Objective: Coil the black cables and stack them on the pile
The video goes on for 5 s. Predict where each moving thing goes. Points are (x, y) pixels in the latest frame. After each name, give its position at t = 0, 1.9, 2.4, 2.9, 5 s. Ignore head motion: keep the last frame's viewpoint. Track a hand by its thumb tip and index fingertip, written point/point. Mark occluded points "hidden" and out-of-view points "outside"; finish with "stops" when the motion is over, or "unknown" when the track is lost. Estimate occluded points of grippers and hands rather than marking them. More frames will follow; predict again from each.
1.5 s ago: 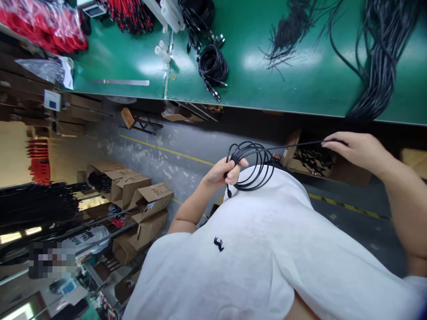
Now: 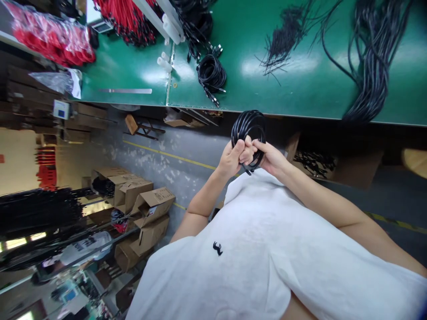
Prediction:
black cable: (249, 138) (241, 138) (213, 157) (217, 159) (252, 165)
left hand: (240, 131)/(244, 145) (225, 133)/(230, 148) (190, 145)/(201, 150) (212, 151)/(218, 155) (248, 159)/(251, 168)
right hand: (255, 137)/(257, 141) (247, 133)/(247, 138) (304, 112)/(304, 105) (290, 162)/(300, 159) unknown

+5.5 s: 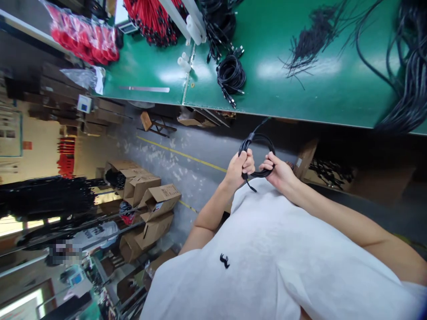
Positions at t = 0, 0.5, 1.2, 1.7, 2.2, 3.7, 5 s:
black cable: (258, 156) (251, 174) (253, 151) (248, 114) (257, 86) (258, 118) (276, 99)
left hand: (249, 148)/(250, 156) (244, 162)/(244, 172) (245, 140)/(244, 152) (243, 108)/(245, 121) (255, 82)/(264, 98) (271, 94)/(265, 100) (282, 95)/(279, 89)
right hand: (266, 148)/(268, 158) (250, 157)/(251, 160) (260, 134)/(259, 136) (305, 71)/(304, 72) unknown

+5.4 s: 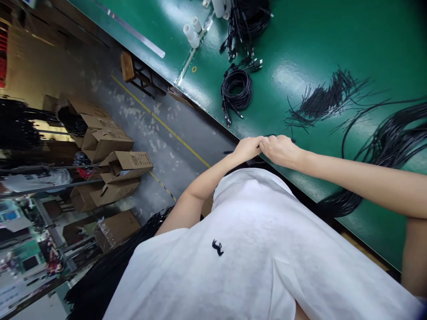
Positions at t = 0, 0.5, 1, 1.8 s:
black cable: (262, 151) (263, 131) (251, 93) (238, 86)
left hand: (264, 148)/(267, 144) (261, 141)/(265, 141) (229, 86)/(237, 87) (217, 92)/(216, 80)
right hand: (268, 145)/(267, 147) (261, 146)/(260, 153) (273, 139)/(269, 144) (283, 189)/(283, 192)

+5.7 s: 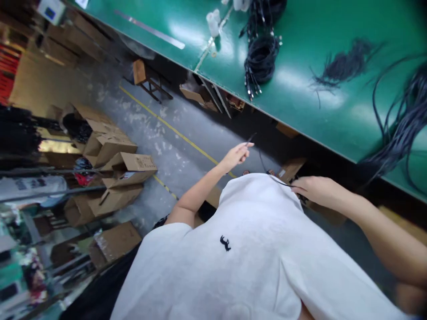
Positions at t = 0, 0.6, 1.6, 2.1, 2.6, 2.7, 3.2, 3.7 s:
black cable: (262, 164) (263, 154) (243, 141) (279, 173) (244, 142) (254, 144) (259, 160) (239, 141)
left hand: (248, 149)/(251, 148) (253, 144)/(255, 155) (236, 122)/(251, 126) (278, 161)/(278, 181) (236, 118)/(253, 120) (259, 130)/(270, 135) (260, 144)/(258, 162) (243, 128)/(253, 124)

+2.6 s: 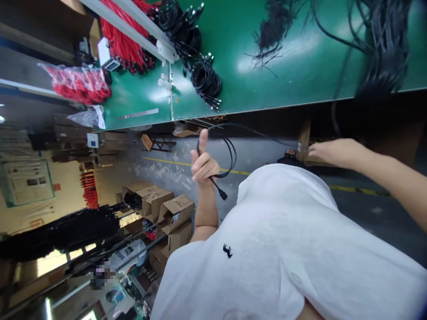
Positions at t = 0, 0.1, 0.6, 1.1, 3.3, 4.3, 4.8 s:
black cable: (221, 153) (228, 150) (242, 159) (217, 154) (224, 151) (229, 151) (258, 160)
left hand: (196, 145)/(210, 137) (219, 141)/(232, 137) (230, 148)/(234, 165) (208, 147)/(215, 138) (213, 142)/(219, 133) (219, 137)/(223, 129) (265, 168)/(273, 174)
right hand: (310, 150)/(311, 150) (296, 168)/(297, 166) (305, 120)/(305, 121) (341, 115)/(358, 118) (317, 162)/(320, 162) (310, 157)/(317, 154) (276, 158)/(276, 152)

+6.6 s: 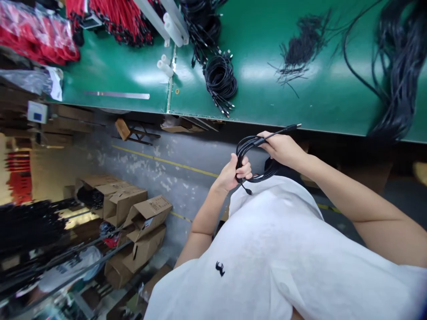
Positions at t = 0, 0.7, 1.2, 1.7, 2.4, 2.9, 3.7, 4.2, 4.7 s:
black cable: (257, 158) (265, 119) (256, 111) (250, 127) (268, 102) (296, 103) (275, 122) (278, 130) (277, 106)
black twist tie: hidden hidden hidden hidden (358, 45) (297, 115) hidden hidden hidden
left hand: (234, 148)/(242, 165) (251, 110)/(249, 125) (250, 101)/(254, 119) (252, 121)/(248, 135) (270, 102)/(272, 116) (305, 98)/(295, 118) (289, 118)/(279, 127) (283, 114)/(287, 104) (278, 100)/(275, 96)
right hand: (259, 144)/(253, 141) (265, 103)/(264, 111) (253, 117)/(256, 129) (328, 66)/(326, 66) (358, 48)/(354, 49) (294, 113)/(293, 119) (282, 122)/(283, 128) (286, 110)/(289, 113) (284, 96)/(283, 102)

